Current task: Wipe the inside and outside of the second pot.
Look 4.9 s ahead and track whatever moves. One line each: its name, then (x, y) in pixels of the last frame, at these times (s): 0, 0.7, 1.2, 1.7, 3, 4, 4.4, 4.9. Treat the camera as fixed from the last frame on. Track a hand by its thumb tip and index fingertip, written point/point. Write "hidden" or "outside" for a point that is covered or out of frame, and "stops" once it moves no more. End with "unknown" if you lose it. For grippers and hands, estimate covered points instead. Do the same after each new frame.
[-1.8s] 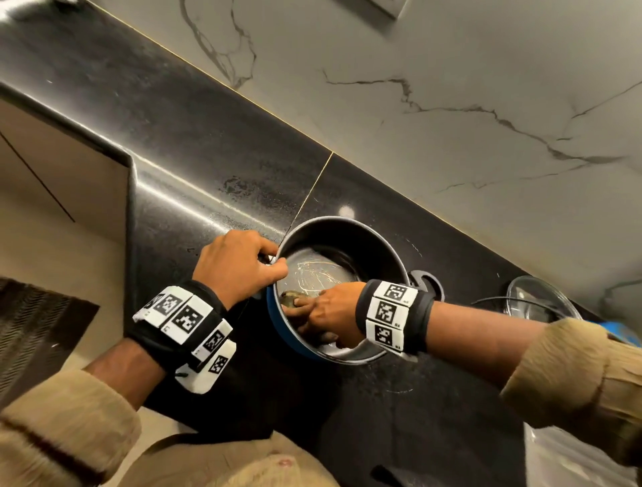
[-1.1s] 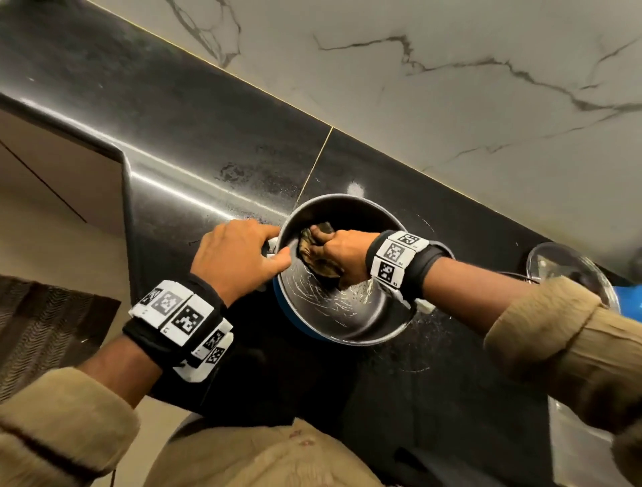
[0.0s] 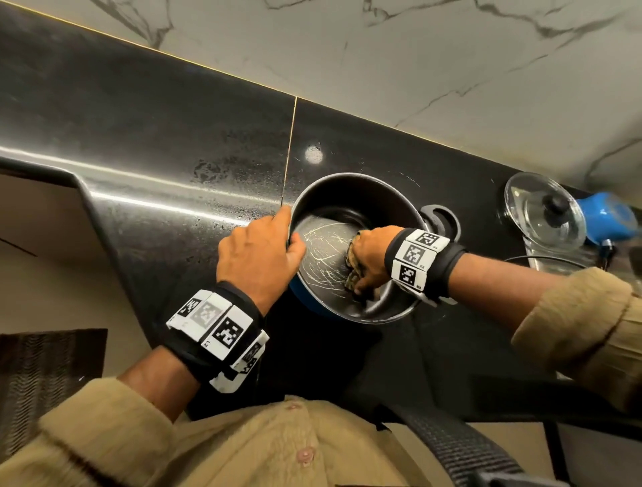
large blue two-handled pot: (356, 249) (357, 250) (358, 249) (361, 249) (495, 287) (468, 264) (453, 269) (441, 263)
brown checked cloth: (354, 267) (315, 270) (366, 262) (333, 283) (582, 257) (540, 209) (511, 220) (521, 222)
left hand: (297, 231)/(285, 223) (297, 228)/(283, 237) (294, 224)/(282, 239) (295, 226)/(282, 241) (471, 294)/(438, 293) (450, 273)/(428, 281) (422, 298)/(430, 289) (414, 293)/(408, 290)
right hand: (353, 295)/(364, 265) (316, 264)/(311, 253) (379, 258)/(369, 248) (334, 290)/(322, 283) (555, 270)/(597, 250) (531, 222)/(535, 194) (504, 246)/(503, 229) (512, 255)/(509, 238)

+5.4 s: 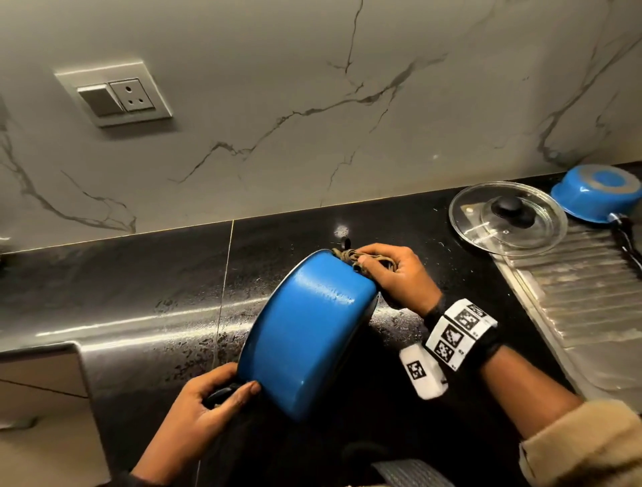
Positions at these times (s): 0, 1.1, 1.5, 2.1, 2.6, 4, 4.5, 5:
large blue two-handled pot: (309, 329) (317, 328) (317, 339) (308, 368) (329, 322) (368, 306) (374, 298) (370, 305)
brown checked cloth: (363, 261) (293, 303) (314, 282) (374, 300) (412, 311) (427, 263) (363, 294) (383, 269)
left hand: (256, 393)/(268, 373) (268, 380)/(268, 376) (292, 387)/(289, 325) (350, 320)/(322, 305) (271, 316)/(255, 336) (302, 356)/(300, 317) (311, 341)/(302, 336) (306, 352)/(300, 343)
right hand: (359, 259)/(350, 255) (307, 349)/(293, 339) (331, 313)/(318, 298) (342, 311)/(327, 292) (381, 262)/(377, 250) (420, 270)/(415, 250) (353, 343)/(335, 326) (354, 338)/(328, 316)

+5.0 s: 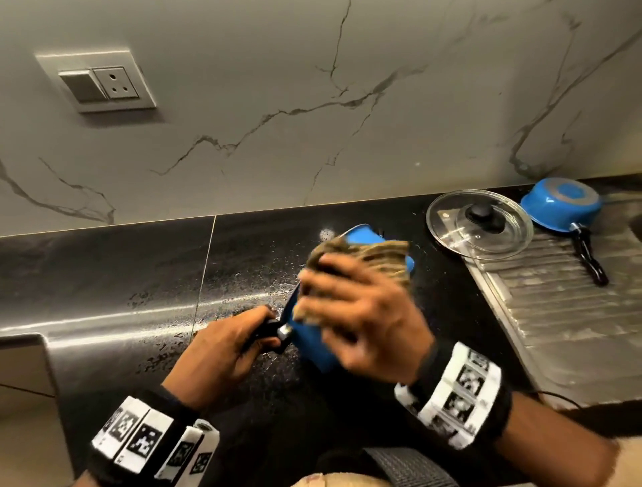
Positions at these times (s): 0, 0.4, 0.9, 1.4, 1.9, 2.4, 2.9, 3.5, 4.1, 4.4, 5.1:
large blue two-handled pot: (343, 296) (336, 301) (332, 303) (314, 304) (311, 318) (293, 329) stops
brown checked cloth: (356, 261) (375, 241) (390, 248) (361, 234) (363, 262) (315, 285) (234, 325) (329, 292) (298, 362) (309, 287) (318, 298)
left hand: (279, 339)/(274, 332) (273, 347)/(267, 326) (261, 361)/(254, 312) (260, 358)/(245, 338) (253, 375)/(233, 358) (243, 391)/(240, 346) (250, 386)/(240, 356) stops
right hand: (325, 325)/(301, 304) (370, 245)/(361, 224) (385, 246)/(376, 238) (362, 241)/(355, 223) (358, 261)/(355, 238) (310, 313)/(309, 267) (245, 362)/(226, 324) (337, 316)/(316, 291) (324, 393)/(287, 370) (317, 302)/(307, 293) (330, 321)/(306, 307)

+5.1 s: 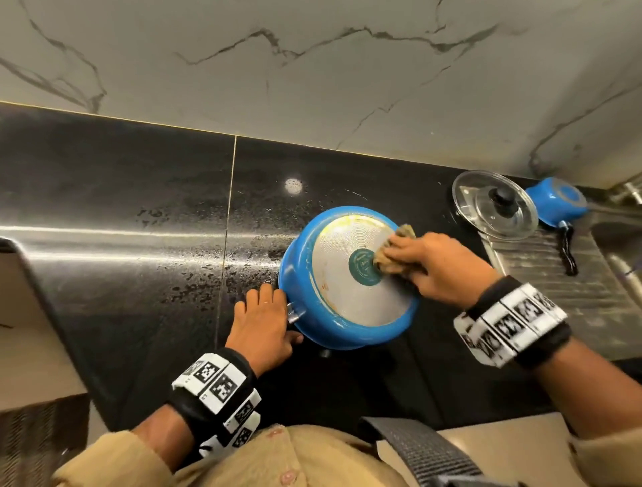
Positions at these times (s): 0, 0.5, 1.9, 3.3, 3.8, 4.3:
large blue two-handled pot: (348, 277) (345, 272) (344, 272) (350, 272) (395, 256) (406, 218)
brown checked cloth: (393, 252) (340, 291) (366, 226) (420, 278) (459, 297) (458, 305)
left hand: (303, 330)/(283, 301) (302, 328)/(280, 302) (301, 328)/(280, 299) (331, 349)/(304, 325) (394, 318)/(369, 308) (417, 268)/(394, 284)
right hand: (404, 276)/(378, 258) (367, 321)/(328, 303) (374, 242)/(350, 233) (452, 302)/(440, 274) (489, 323)/(472, 293) (490, 328)/(471, 302)

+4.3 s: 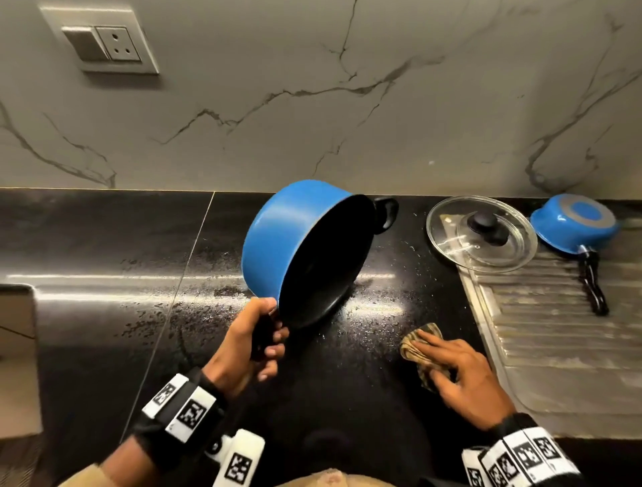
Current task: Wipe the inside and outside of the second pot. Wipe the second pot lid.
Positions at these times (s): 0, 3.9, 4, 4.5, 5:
large blue two-handled pot: (309, 254) (258, 244) stops
brown checked cloth: (421, 348) (432, 376) (432, 376) (432, 376) (412, 360)
large glass lid: (481, 234) (285, 278) (303, 322) (323, 313) (310, 317)
left hand: (276, 304)/(276, 322) (214, 371)/(223, 326) (239, 366)/(255, 333) (274, 362)/(304, 332) (281, 317)/(286, 317)
right hand: (433, 378)/(409, 344) (471, 199)/(441, 200) (460, 242)/(436, 242) (435, 344)/(424, 337) (405, 387)/(399, 343)

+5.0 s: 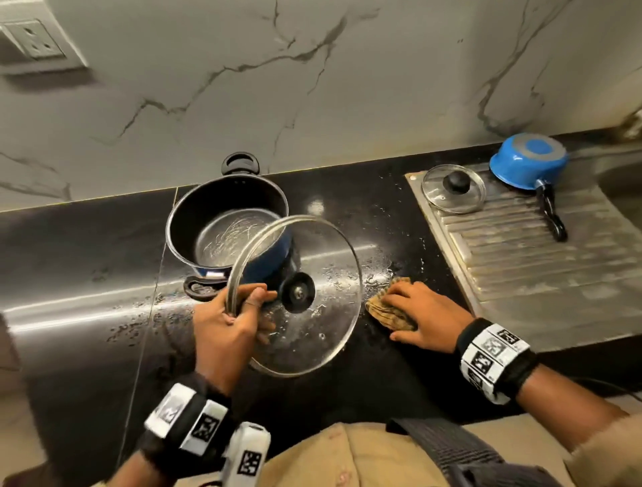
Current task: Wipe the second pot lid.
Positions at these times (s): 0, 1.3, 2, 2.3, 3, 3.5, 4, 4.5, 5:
brown checked cloth: (389, 307) (321, 330) (323, 291) (306, 277) (258, 301) (261, 302) (321, 291) (314, 278) (259, 305)
large glass lid: (296, 294) (303, 307) (303, 309) (300, 310) (297, 321) (298, 319) (304, 320) stops
left hand: (257, 289)/(262, 289) (269, 295)/(264, 284) (268, 296)/(262, 259) (265, 295)/(257, 258) (261, 281)/(264, 273) (259, 275)/(266, 272) (265, 284)/(270, 266) (264, 283)/(265, 260) (261, 284)/(266, 269)
right hand: (389, 337)/(380, 299) (346, 358)/(333, 341) (359, 321)/(341, 303) (336, 307)/(322, 283) (289, 328)/(270, 312) (288, 340)/(270, 308) (355, 324)/(337, 297) (352, 320)/(330, 297) (291, 342)/(268, 322)

